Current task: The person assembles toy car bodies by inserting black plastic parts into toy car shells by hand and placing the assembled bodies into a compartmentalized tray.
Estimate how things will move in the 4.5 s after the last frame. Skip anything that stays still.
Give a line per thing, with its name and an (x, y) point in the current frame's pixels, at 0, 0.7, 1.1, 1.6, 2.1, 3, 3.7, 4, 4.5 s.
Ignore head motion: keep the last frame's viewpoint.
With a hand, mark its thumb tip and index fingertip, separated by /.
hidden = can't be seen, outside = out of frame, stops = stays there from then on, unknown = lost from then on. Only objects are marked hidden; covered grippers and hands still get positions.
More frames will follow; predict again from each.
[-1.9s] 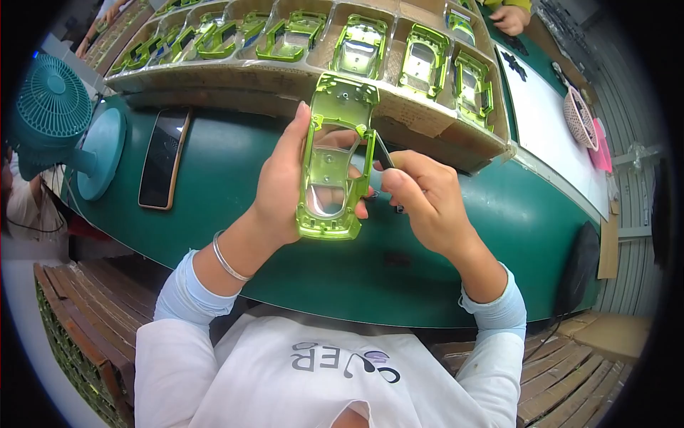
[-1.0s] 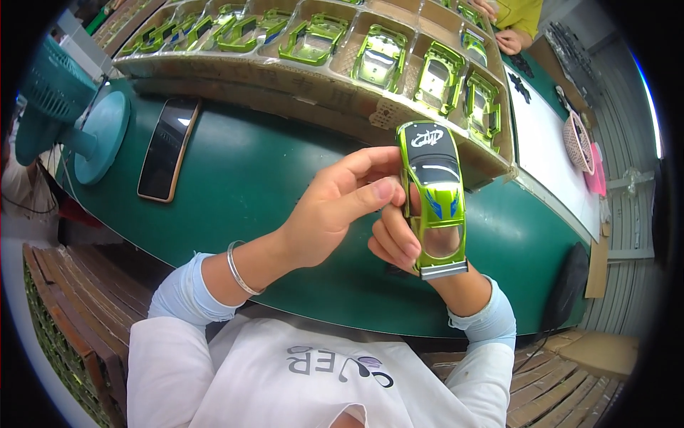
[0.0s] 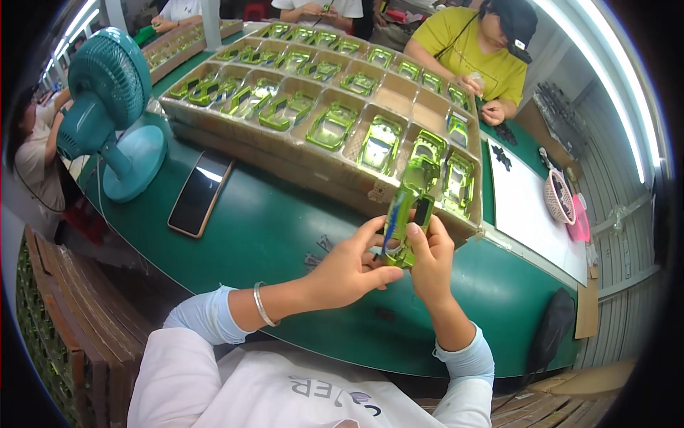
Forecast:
green toy car shell: (409, 212) (398, 95) stops
green toy car shell: (457, 128) (457, 128) (459, 138) (441, 139) (393, 142) (362, 245) (363, 253) (364, 251) (361, 246)
small black plastic part: (385, 315) (385, 315) (385, 315) (381, 311) (377, 312) (371, 238) (369, 243) (369, 240) (367, 238)
left hand: (398, 269)/(395, 218) (393, 87)/(379, 92) (449, 126)/(458, 130) (460, 106)/(472, 103) (370, 151)/(390, 138) (377, 289)/(383, 236) (377, 298)/(384, 250) (376, 292)/(381, 245) (371, 293)/(378, 235)
right hand: (416, 224)/(408, 214) (457, 232)/(458, 208) (521, 226)/(524, 204) (407, 293)/(409, 288) (400, 311)/(403, 302) (384, 246)/(390, 248) (379, 250)/(386, 243) (377, 247)/(384, 242) (374, 251)/(385, 250)

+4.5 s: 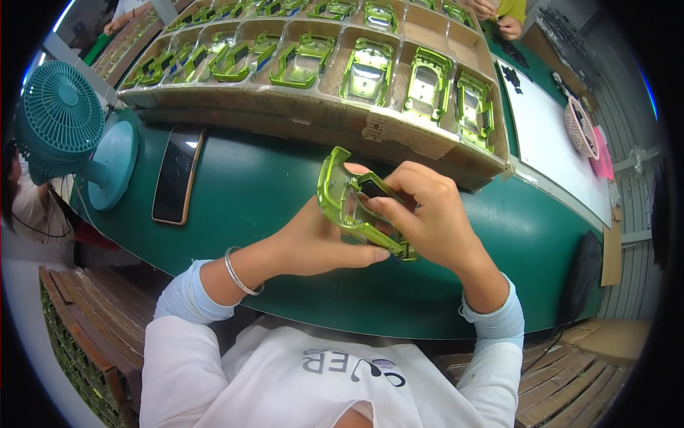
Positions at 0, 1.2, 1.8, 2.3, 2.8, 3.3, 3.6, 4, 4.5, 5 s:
green toy car shell: (360, 205) (373, 206) (361, 189) (262, 129) (345, 193) (354, 203) (356, 206) (353, 204) (336, 213) (330, 218)
small black plastic part: (372, 187) hidden (373, 161) (275, 98) hidden hidden hidden hidden hidden hidden
small black plastic part: (316, 254) (316, 254) (316, 254) (318, 252) (379, 218) (357, 229) (352, 234) (350, 231) hidden hidden
left hand: (382, 261)/(383, 185) (384, 259)/(377, 159) (374, 235)/(379, 153) (328, 157)/(314, 97) (363, 243)/(361, 144) (366, 238)/(385, 169) (368, 260)/(382, 179) (366, 245)/(382, 179) (396, 256)/(391, 172) (399, 252)/(386, 151)
right hand: (381, 206)/(394, 204) (378, 195)/(382, 187) (383, 179)/(379, 174) (345, 267)/(332, 250) (409, 225)/(401, 201) (393, 237)/(377, 210) (389, 244)/(373, 218) (379, 247)/(361, 226) (375, 233)/(378, 227) (378, 219)/(381, 222)

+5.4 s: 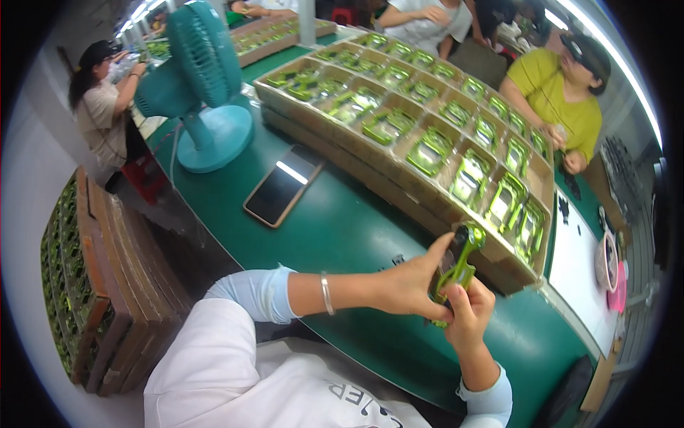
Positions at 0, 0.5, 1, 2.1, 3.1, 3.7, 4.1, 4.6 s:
green toy car shell: (455, 267) (454, 247) (458, 246) (451, 236) (446, 257) (441, 256) (434, 270) (435, 273)
left hand: (451, 317)/(459, 236) (448, 290)/(447, 226) (438, 284)/(441, 218) (442, 275)/(433, 213) (438, 290)/(438, 233) (417, 226)/(453, 249) (436, 254)/(453, 261) (435, 249)/(446, 263)
right hand: (453, 286)/(444, 291) (468, 266)/(440, 258) (443, 265)/(439, 263) (460, 264)/(449, 260) (440, 274)/(442, 276) (491, 259)/(473, 274) (458, 267)/(451, 285) (452, 265)/(441, 278)

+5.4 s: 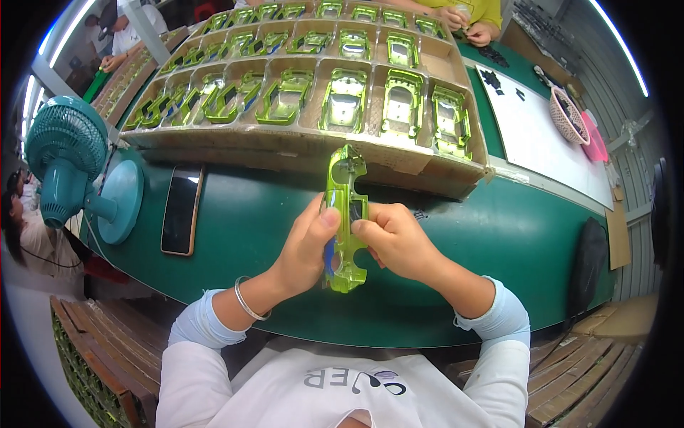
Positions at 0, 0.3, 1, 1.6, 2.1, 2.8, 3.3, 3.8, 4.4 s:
green toy car shell: (344, 219) (353, 221) (440, 25) outside outside outside outside hidden hidden
green toy car shell: hidden hidden hidden hidden hidden (444, 142) (442, 148) (359, 130) (259, 146)
right hand: (352, 223)/(357, 238) (360, 221)/(357, 232) (461, 48)/(469, 61) (375, 46)/(349, 21) (408, 57)/(405, 39) (461, 130)/(460, 132) (429, 133)/(454, 109) (389, 150)/(431, 87) (333, 225)/(339, 219)

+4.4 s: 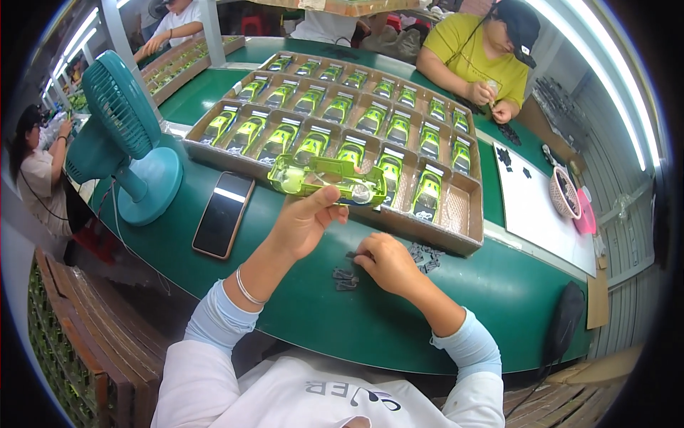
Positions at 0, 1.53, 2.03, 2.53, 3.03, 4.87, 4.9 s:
green toy car shell: (327, 181) (363, 250) (380, 262) (379, 272) (363, 254) (373, 250) (374, 251)
small black plastic part: (353, 256) (414, 244) hidden hidden hidden hidden hidden
left hand: (332, 186)/(337, 172) (385, 280)/(384, 222) (378, 274)/(400, 244) (377, 280)/(401, 253) (376, 276)/(384, 233) (385, 296)/(369, 224) (385, 295)/(368, 224)
right hand: (359, 260)/(365, 256) (418, 244)/(411, 235) (390, 260)/(384, 263) (385, 274)/(386, 272) (370, 274)/(374, 262) (374, 274)/(373, 280) (376, 271)/(376, 279)

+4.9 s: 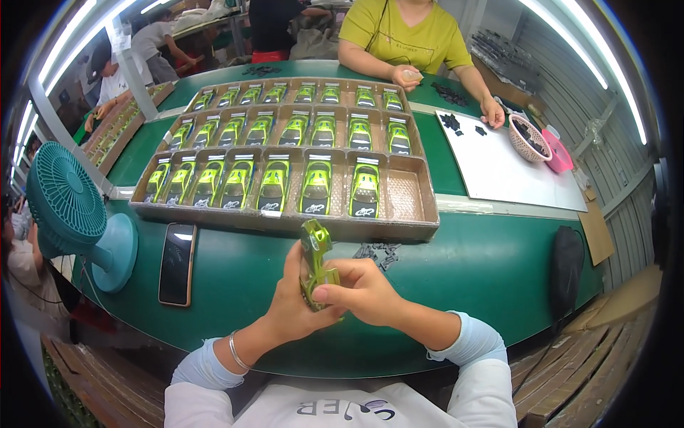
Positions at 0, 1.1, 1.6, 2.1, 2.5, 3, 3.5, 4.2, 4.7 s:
green toy car shell: (317, 265) (324, 258) (324, 245) (311, 238) (306, 236) (325, 235) (337, 238) (314, 249) (287, 249)
left hand: (343, 307)/(304, 240) (350, 302)/(307, 227) (330, 277)/(300, 219) (326, 274)/(288, 220) (326, 274)/(285, 220) (337, 271)/(294, 215) (334, 282)/(310, 221) (320, 256)/(336, 240) (312, 249)/(335, 246)
right hand: (313, 290)/(321, 296) (337, 262)/(325, 271) (334, 259)/(345, 262) (329, 255)/(336, 268) (338, 248)/(330, 263) (334, 257)/(343, 258) (353, 247)/(367, 255) (325, 250)/(324, 271) (314, 273)/(326, 276)

